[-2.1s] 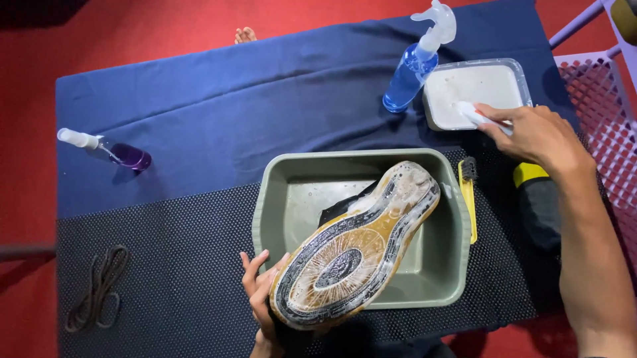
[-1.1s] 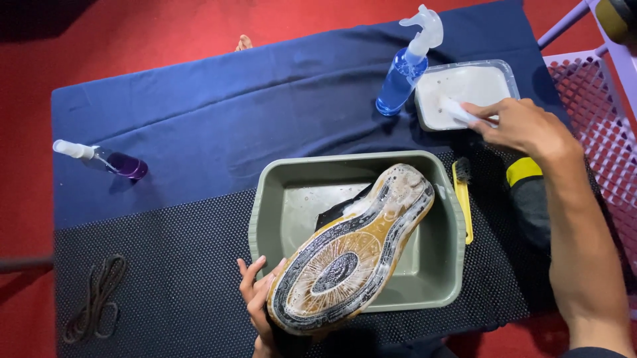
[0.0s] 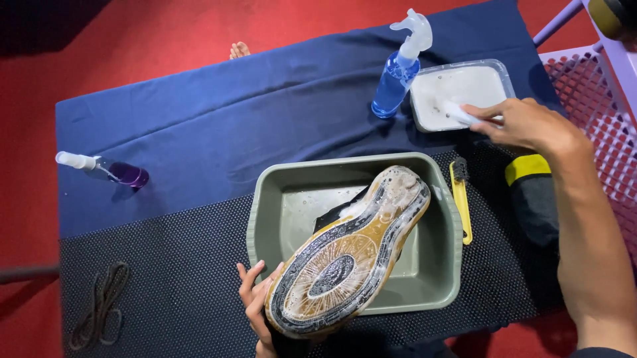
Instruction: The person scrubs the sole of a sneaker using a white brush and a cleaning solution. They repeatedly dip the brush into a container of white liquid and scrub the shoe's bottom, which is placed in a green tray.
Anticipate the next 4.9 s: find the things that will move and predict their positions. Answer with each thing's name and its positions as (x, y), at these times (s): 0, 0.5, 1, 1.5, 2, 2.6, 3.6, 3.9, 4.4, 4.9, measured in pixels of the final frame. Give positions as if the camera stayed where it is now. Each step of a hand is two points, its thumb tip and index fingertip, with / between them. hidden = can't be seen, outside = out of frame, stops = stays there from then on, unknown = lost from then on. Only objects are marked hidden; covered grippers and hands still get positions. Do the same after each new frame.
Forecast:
white scrub brush with orange stripe: (484, 121) (497, 120) (505, 119) (510, 122) (504, 117) (531, 85) (529, 79) (506, 89) (524, 80) (501, 113)
left hand: (281, 304)/(273, 289) (280, 308)/(273, 289) (280, 305)/(272, 290) (283, 314)/(272, 292) (282, 309)/(271, 292) (292, 311)/(273, 293) (287, 314)/(272, 294) (306, 325)/(273, 295) (292, 317)/(273, 295) (305, 322)/(274, 295)
right hand: (474, 128)/(464, 110) (480, 125)/(472, 108) (493, 125)/(482, 107) (494, 129)/(483, 109) (507, 132)/(492, 104) (543, 97)/(518, 66) (521, 86)/(529, 56) (501, 99)/(507, 65) (520, 90)/(527, 59) (498, 119)/(496, 110)

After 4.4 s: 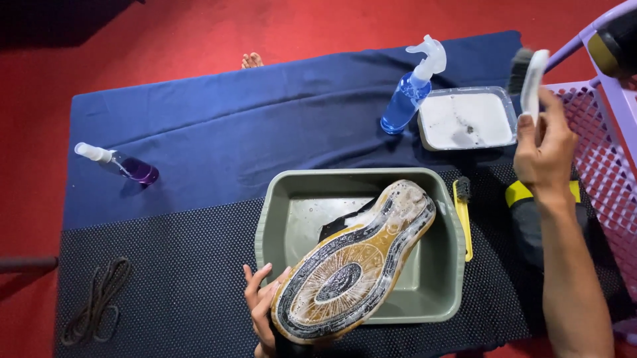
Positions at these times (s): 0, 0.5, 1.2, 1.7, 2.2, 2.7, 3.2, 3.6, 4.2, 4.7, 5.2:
white scrub brush with orange stripe: (530, 107) (508, 136) (427, 209) (402, 230) (406, 204) (387, 212) (355, 222) (352, 230) (333, 217) (321, 249) (329, 264)
left hand: (300, 317)/(281, 295) (311, 324)/(282, 295) (312, 308)/(283, 296) (310, 307)/(284, 296) (302, 310)/(289, 295) (296, 321)/(289, 297) (293, 319)/(292, 299) (294, 316)/(293, 300) (302, 320)/(263, 305) (295, 320)/(269, 296) (293, 313)/(275, 289)
right hand: (526, 117)/(533, 89) (504, 141)/(502, 133) (399, 248)/(378, 241) (372, 283)/(361, 291) (372, 259)/(360, 244) (364, 264)/(345, 259) (323, 282)/(313, 287) (316, 303)/(314, 311) (313, 286)/(294, 283) (288, 333)/(273, 339) (296, 353)/outside

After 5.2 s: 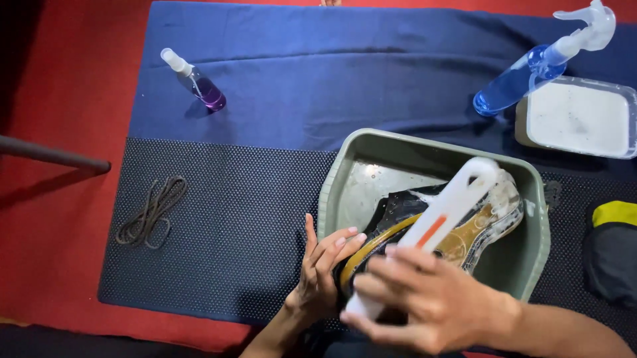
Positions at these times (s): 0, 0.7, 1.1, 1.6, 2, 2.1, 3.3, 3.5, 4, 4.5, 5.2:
white scrub brush with orange stripe: (422, 237) (466, 218) (502, 200) (535, 201) (549, 208) (535, 212) (543, 191) (528, 197) (561, 209) (520, 212) (483, 214)
left hand: (357, 274)/(345, 246) (369, 278)/(349, 244) (363, 274)/(351, 244) (372, 270)/(350, 245) (370, 270)/(352, 244) (371, 273)/(351, 246) (370, 272)/(352, 249) (369, 270)/(351, 250) (373, 268)/(353, 247) (369, 268)/(351, 246) (370, 284)/(354, 238)
right hand: (371, 315)/(346, 315) (392, 276)/(388, 282) (434, 246)/(411, 235) (476, 237)/(450, 217) (500, 236)/(463, 203) (474, 238)/(445, 219) (496, 232)/(449, 195) (467, 228)/(431, 190) (506, 226)/(472, 208) (465, 267)/(419, 232) (404, 260)/(383, 257)

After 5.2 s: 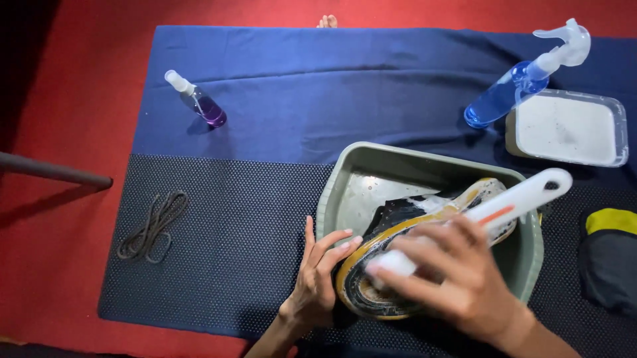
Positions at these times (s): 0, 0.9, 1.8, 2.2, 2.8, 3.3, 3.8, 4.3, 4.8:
black sneaker with tan sole: (421, 250) (414, 247) (425, 245) (432, 243) (432, 243) (428, 244) (427, 242) (429, 241) (424, 241)
white scrub brush with orange stripe: (470, 223) (467, 247) (505, 261) (534, 253) (551, 251) (558, 256) (537, 281) (488, 312) (435, 295)
left hand: (365, 293)/(349, 249) (363, 309)/(342, 245) (376, 307)/(346, 249) (381, 305)/(347, 247) (378, 297)/(344, 249) (369, 283)/(339, 249) (359, 267)/(339, 249) (367, 290)/(341, 252) (349, 262)/(340, 250)
right hand: (396, 268)/(376, 266) (396, 283)/(372, 284) (433, 291)/(414, 293) (476, 299)/(440, 269) (501, 298)/(462, 265) (500, 291)/(477, 287) (452, 305)/(436, 325) (394, 324)/(387, 338) (351, 319)/(325, 310)

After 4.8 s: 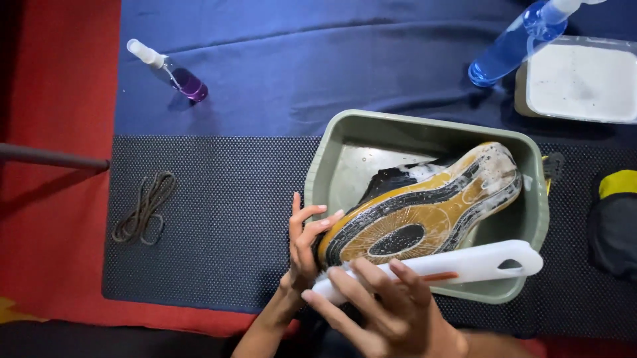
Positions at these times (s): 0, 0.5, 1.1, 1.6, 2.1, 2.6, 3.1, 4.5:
white scrub brush with orange stripe: (426, 272) (450, 224) (504, 204) (495, 217) (537, 209) (575, 206) (590, 195) (634, 102)
left hand: (339, 239)/(328, 227) (353, 278)/(325, 228) (366, 275)/(328, 227) (358, 258)/(334, 227) (348, 245)/(331, 227) (351, 244)/(331, 225) (339, 233)/(329, 224) (378, 282)/(336, 226)
right hand: (337, 299)/(310, 291) (366, 269)/(339, 245) (444, 224)/(400, 211) (428, 273)/(384, 231) (456, 254)/(429, 231) (514, 249)/(475, 220) (527, 235)/(484, 198) outside

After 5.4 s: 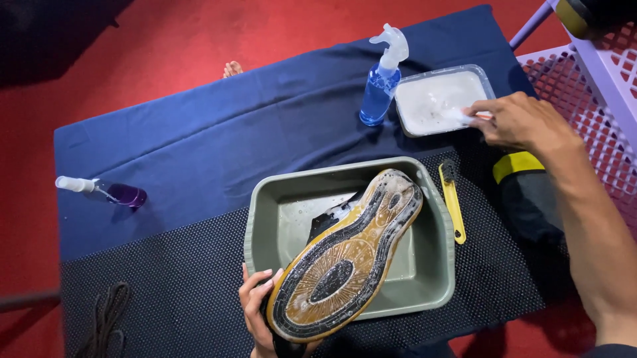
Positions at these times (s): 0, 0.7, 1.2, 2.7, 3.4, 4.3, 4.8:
black sneaker with tan sole: (346, 257) (347, 254) (348, 254) (346, 257) (340, 255) (340, 256) (332, 258)
white scrub brush with orange stripe: (484, 117) (480, 118) (482, 116) (482, 118) (504, 95) (483, 116) (400, 223)
left hand: (322, 330)/(272, 287) (321, 327)/(273, 285) (319, 326)/(274, 286) (320, 334)/(272, 288) (314, 332)/(267, 288) (292, 312)/(268, 288) (299, 327)/(266, 289)
right hand: (472, 124)/(465, 110) (463, 121)/(458, 111) (466, 121)/(460, 109) (470, 126)/(463, 113) (508, 106)/(499, 80) (467, 124)/(481, 112) (413, 234)/(373, 214)

